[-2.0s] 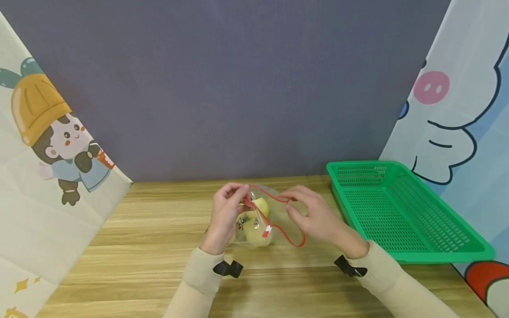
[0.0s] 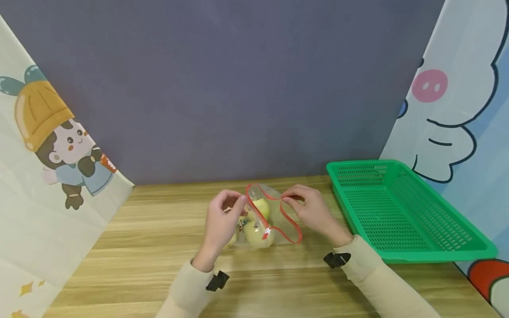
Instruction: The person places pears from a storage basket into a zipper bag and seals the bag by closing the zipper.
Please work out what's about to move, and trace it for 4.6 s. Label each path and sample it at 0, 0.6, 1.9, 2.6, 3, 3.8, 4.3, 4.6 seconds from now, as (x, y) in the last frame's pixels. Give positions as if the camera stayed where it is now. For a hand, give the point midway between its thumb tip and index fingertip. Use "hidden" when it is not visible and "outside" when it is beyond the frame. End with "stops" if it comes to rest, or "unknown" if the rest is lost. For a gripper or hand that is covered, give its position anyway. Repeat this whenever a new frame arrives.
clear zipper bag of pears: (261, 218) (253, 217) (260, 211) (270, 210) (273, 211) (275, 210) (274, 209) (276, 215)
left hand: (248, 199) (270, 239) (235, 196) (225, 183) (222, 180) (226, 176) (226, 174) (231, 175)
right hand: (283, 200) (283, 198) (301, 182) (323, 173) (330, 171) (330, 168) (323, 165) (304, 167)

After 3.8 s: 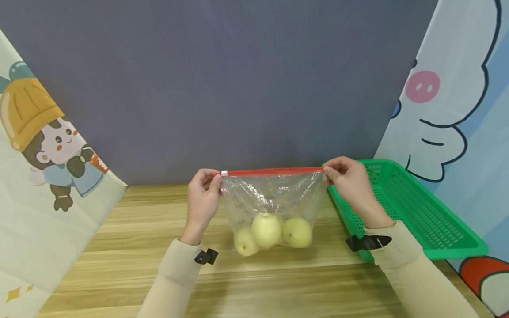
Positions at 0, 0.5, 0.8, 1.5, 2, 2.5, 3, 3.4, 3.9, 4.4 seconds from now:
clear zipper bag of pears: (271, 210) (270, 210) (272, 215) (269, 231) (274, 230) stops
left hand: (222, 176) (221, 174) (227, 176) (228, 180) (231, 180) stops
right hand: (327, 168) (320, 165) (300, 167) (257, 185) (249, 176) (239, 183) (238, 184) (238, 186) (240, 187) (245, 189)

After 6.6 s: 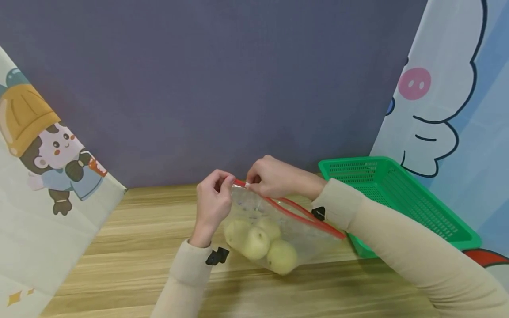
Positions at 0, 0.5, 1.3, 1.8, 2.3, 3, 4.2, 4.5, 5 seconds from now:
clear zipper bag of pears: (274, 228) (274, 228) (269, 226) (263, 222) (261, 219) (262, 216) stops
left hand: (235, 179) (235, 179) (231, 179) (227, 178) (223, 179) (222, 178) (220, 176) stops
right hand: (250, 191) (254, 191) (246, 193) (251, 192) (253, 190) (260, 188) (272, 183) (275, 182) (278, 181)

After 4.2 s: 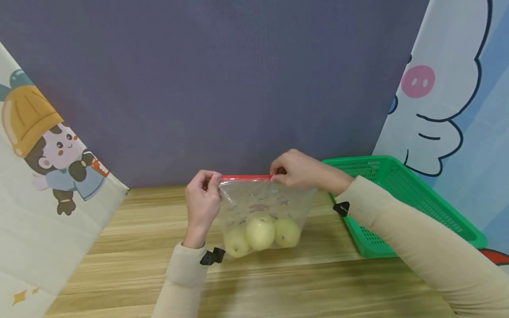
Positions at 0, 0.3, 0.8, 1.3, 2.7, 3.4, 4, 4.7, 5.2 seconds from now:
clear zipper bag of pears: (263, 214) (263, 214) (262, 213) (261, 212) (260, 213) (259, 212) (260, 211) (263, 208) (264, 194)
left hand: (222, 176) (220, 176) (219, 176) (217, 176) (214, 176) (214, 177) (215, 176) (218, 172) (222, 161)
right hand: (274, 182) (277, 182) (280, 181) (283, 180) (296, 177) (306, 176) (311, 175) (307, 174) (305, 161)

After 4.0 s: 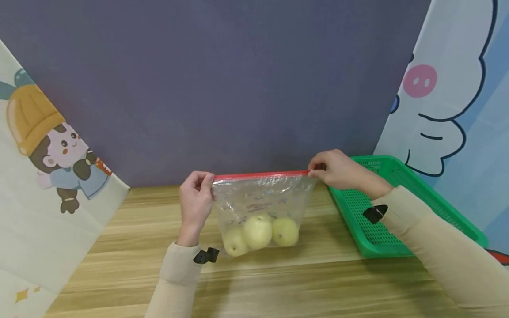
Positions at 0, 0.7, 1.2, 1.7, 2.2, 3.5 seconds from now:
clear zipper bag of pears: (260, 212) (263, 208) (265, 194) (269, 180) (272, 198) (276, 231)
left hand: (215, 176) (218, 172) (222, 161) (229, 152) (232, 174) (251, 269)
right hand: (312, 175) (308, 174) (306, 160) (310, 153) (315, 179) (318, 265)

